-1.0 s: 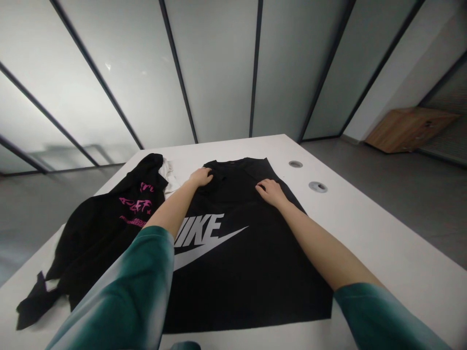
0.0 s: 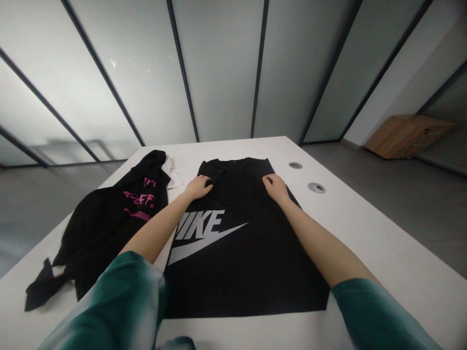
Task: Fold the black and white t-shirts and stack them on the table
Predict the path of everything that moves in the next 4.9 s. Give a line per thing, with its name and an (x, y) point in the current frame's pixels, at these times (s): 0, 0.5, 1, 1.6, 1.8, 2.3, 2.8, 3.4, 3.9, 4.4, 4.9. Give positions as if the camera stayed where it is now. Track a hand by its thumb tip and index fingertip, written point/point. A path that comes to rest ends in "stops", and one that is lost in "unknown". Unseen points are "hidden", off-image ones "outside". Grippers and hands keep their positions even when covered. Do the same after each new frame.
black Nike t-shirt: (238, 222) (241, 220) (234, 202) (234, 194) (235, 194) (233, 186) (233, 181) (232, 179) (233, 195) (234, 196) (238, 205)
left hand: (212, 185)/(210, 179) (215, 201)/(208, 189) (208, 187)/(201, 181) (212, 203)/(202, 189) (211, 201)/(201, 195) (212, 207)/(204, 195) (210, 208)/(204, 193) (201, 193)/(200, 197) (193, 189)/(193, 182) (197, 198)/(201, 194) (191, 196)/(191, 193)
right hand: (264, 178)/(260, 179) (262, 197)/(267, 185) (256, 184)/(261, 178) (265, 195)/(267, 188) (265, 194)/(269, 193) (265, 198)/(268, 195) (267, 202)/(266, 190) (282, 190)/(275, 188) (288, 182)/(280, 175) (273, 194)/(270, 194) (284, 181)/(284, 182)

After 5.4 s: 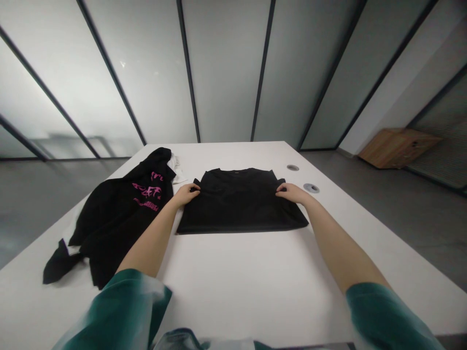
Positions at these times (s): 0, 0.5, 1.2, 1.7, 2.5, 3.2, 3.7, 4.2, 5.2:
black Nike t-shirt: (239, 201) (238, 200) (239, 196) (239, 192) (240, 196) (238, 201) (238, 201) (239, 201) (237, 168)
left hand: (198, 192)/(200, 189) (194, 189)/(194, 180) (199, 177)/(197, 171) (212, 184)/(207, 172) (230, 197)/(225, 191) (211, 187)/(206, 188) (213, 185)/(213, 183) unknown
right hand: (276, 195)/(276, 192) (278, 188)/(276, 181) (282, 170)/(278, 168) (268, 183)/(271, 175) (259, 192)/(259, 186) (266, 187)/(268, 190) (267, 185)/(266, 185) (267, 187)/(268, 183) unknown

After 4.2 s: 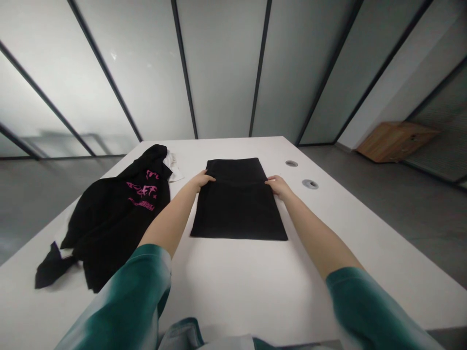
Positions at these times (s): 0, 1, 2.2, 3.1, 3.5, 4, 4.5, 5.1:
black Nike t-shirt: (236, 198) (234, 165) (235, 188) (233, 181) stops

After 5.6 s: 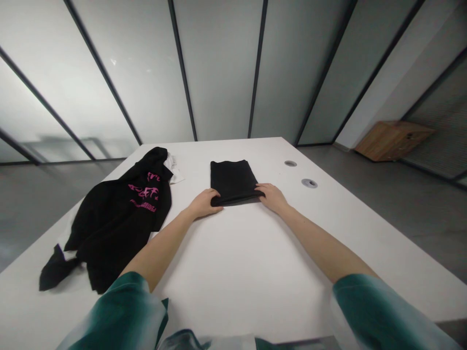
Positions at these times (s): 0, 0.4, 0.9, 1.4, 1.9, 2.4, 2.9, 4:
black Nike t-shirt: (234, 182) (237, 185) (239, 193) (236, 191) (233, 188) (267, 175) (300, 172) (308, 174)
left hand: (221, 205)/(220, 198) (215, 188)/(216, 190) (215, 193)/(218, 186) (211, 187)/(215, 185) (228, 202)/(226, 190) (221, 196)/(218, 185) (220, 198)/(219, 188) (217, 198)/(216, 190)
right hand: (261, 196)/(252, 191) (264, 184)/(260, 184) (259, 188)/(254, 178) (251, 177)/(252, 169) (243, 200)/(240, 190) (267, 187)/(272, 180) (289, 185)/(292, 181) (287, 184)/(291, 180)

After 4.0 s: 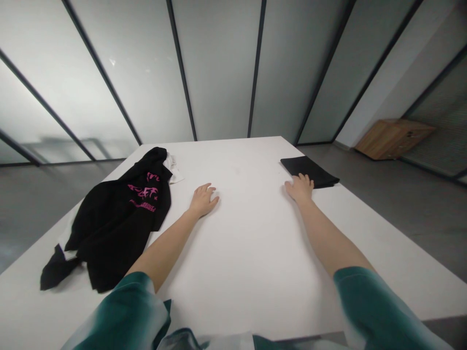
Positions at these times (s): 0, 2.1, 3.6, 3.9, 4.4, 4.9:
black t-shirt with pink lettering: (124, 209) hidden (261, 188) (243, 198) (231, 194) (230, 201)
right hand: (286, 183)/(291, 179) (266, 192)/(263, 187) unknown

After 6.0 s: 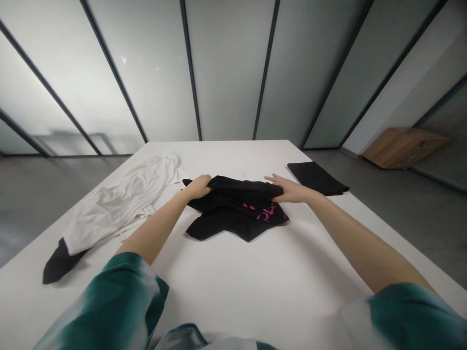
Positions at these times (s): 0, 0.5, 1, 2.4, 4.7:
black t-shirt with pink lettering: (236, 204) (252, 202) (247, 209) (239, 194) (237, 194)
left hand: (212, 189)/(214, 188) (214, 170)/(213, 170) (200, 187)/(197, 184) (197, 189)/(194, 182) (188, 186)/(200, 184)
right hand: (273, 201)/(268, 193) (287, 162)/(287, 159) (294, 187)/(291, 184) (278, 188)/(275, 180) (310, 153)/(306, 151)

